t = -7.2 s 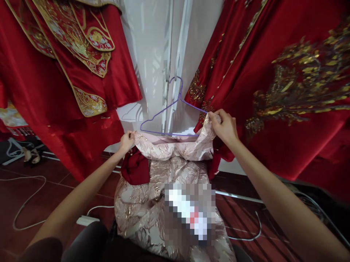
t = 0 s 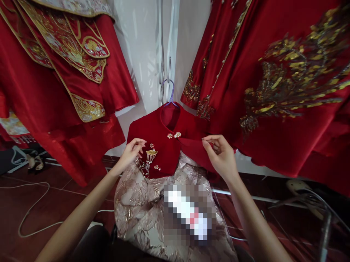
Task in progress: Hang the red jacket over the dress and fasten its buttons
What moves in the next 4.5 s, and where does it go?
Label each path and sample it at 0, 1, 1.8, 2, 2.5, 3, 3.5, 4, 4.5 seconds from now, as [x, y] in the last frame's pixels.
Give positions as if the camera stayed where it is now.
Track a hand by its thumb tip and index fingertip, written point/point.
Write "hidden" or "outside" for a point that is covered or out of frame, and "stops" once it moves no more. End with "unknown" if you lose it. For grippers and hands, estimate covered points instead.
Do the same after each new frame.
left hand: [145, 144]/[147, 143] [152, 152]/[153, 147] [152, 150]/[154, 146] [151, 149]/[154, 147] [153, 167]/[157, 165] [157, 167]/[159, 166] [157, 168]/[158, 168] stops
right hand: [204, 143]/[205, 140] [158, 152]/[155, 145] [157, 147]/[154, 144] [157, 147]/[154, 144] [178, 158]/[171, 153] [178, 164]/[177, 161] [175, 163]/[176, 162] [157, 166]/[161, 164] [158, 165]/[156, 162]

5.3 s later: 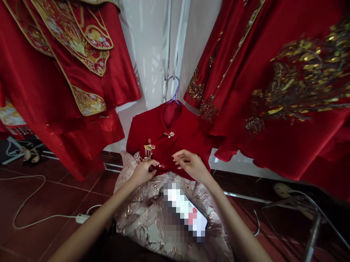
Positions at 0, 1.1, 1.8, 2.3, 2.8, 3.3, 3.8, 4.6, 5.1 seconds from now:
red velvet jacket: [170, 143] [169, 142] [169, 143] [170, 144] [170, 142] [172, 143] [176, 144] [175, 143] [173, 124]
left hand: [154, 171]/[159, 165] [158, 169]/[160, 169] [163, 168]/[163, 167] [157, 155]/[157, 157] [153, 144]/[154, 145] [166, 141]/[167, 141] [175, 136]/[172, 135] [157, 123]/[163, 110] [135, 119]/[136, 118]
right hand: [175, 158]/[174, 157] [167, 168]/[164, 165] [167, 171]/[165, 166] [169, 169]/[169, 165] [170, 170]/[170, 164] [178, 173]/[176, 167] [187, 177]/[185, 171] [168, 115]/[182, 117] [197, 120]/[203, 129]

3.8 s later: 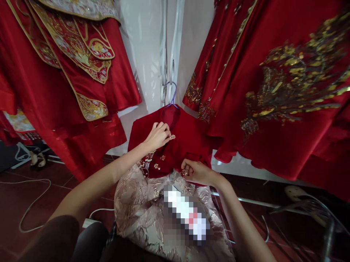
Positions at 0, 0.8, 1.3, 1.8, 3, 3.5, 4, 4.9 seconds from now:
red velvet jacket: [171, 146] [169, 144] [168, 127] [129, 161] stops
pale pink brocade dress: [161, 207] [161, 207] [161, 207] [163, 188] [163, 191] [160, 191] stops
left hand: [173, 138]/[171, 137] [156, 126]/[161, 113] [135, 123]/[136, 122] [144, 126]/[145, 127] [170, 147]/[168, 148] [165, 152]/[164, 152] [166, 153]/[165, 154] [135, 132]/[136, 138]
right hand: [185, 179]/[184, 172] [165, 118]/[179, 120] [195, 123]/[201, 131] [207, 120]/[207, 123] [212, 133]/[211, 135] [229, 133]/[228, 133] [226, 131]/[226, 131] [203, 116]/[204, 118]

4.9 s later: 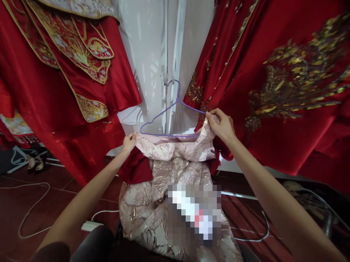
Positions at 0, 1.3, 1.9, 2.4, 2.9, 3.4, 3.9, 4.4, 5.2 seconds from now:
red velvet jacket: [137, 167] [137, 165] [142, 148] [172, 143] [170, 138] [173, 133] [175, 140] [174, 143] [176, 143]
pale pink brocade dress: [167, 191] [168, 190] [171, 191] [171, 193] [168, 204] stops
left hand: [137, 133]/[139, 139] [136, 155]/[135, 152] [147, 110]/[145, 114] [170, 116]/[166, 117] [163, 119]/[159, 121] [163, 120]/[160, 120] [165, 123]/[161, 123] [167, 127]/[162, 124] [173, 142]/[174, 134]
right hand: [207, 114]/[208, 117] [207, 116]/[207, 119] [207, 116]/[208, 121] [191, 121]/[199, 126] unknown

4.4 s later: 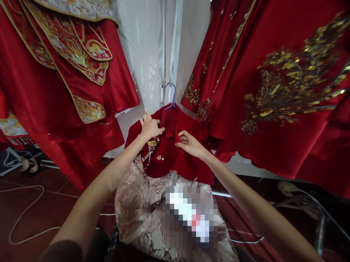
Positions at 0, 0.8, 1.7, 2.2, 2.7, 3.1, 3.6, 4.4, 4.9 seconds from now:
red velvet jacket: [171, 146] [170, 146] [170, 144] [171, 143] [172, 143] [173, 145] [173, 137] [172, 147] [173, 146]
left hand: [164, 128]/[159, 125] [170, 143]/[171, 136] [169, 145]/[170, 143] [172, 143]/[172, 144] [173, 148]/[175, 143] [169, 147]/[172, 148] [171, 146]/[171, 140] unknown
right hand: [176, 143]/[179, 138] [171, 135]/[172, 132] [173, 139]/[172, 136] [175, 141]/[173, 134] [177, 150]/[175, 135] [186, 161]/[183, 148] [209, 137]/[204, 138] [164, 159]/[163, 154] [161, 149]/[161, 146]

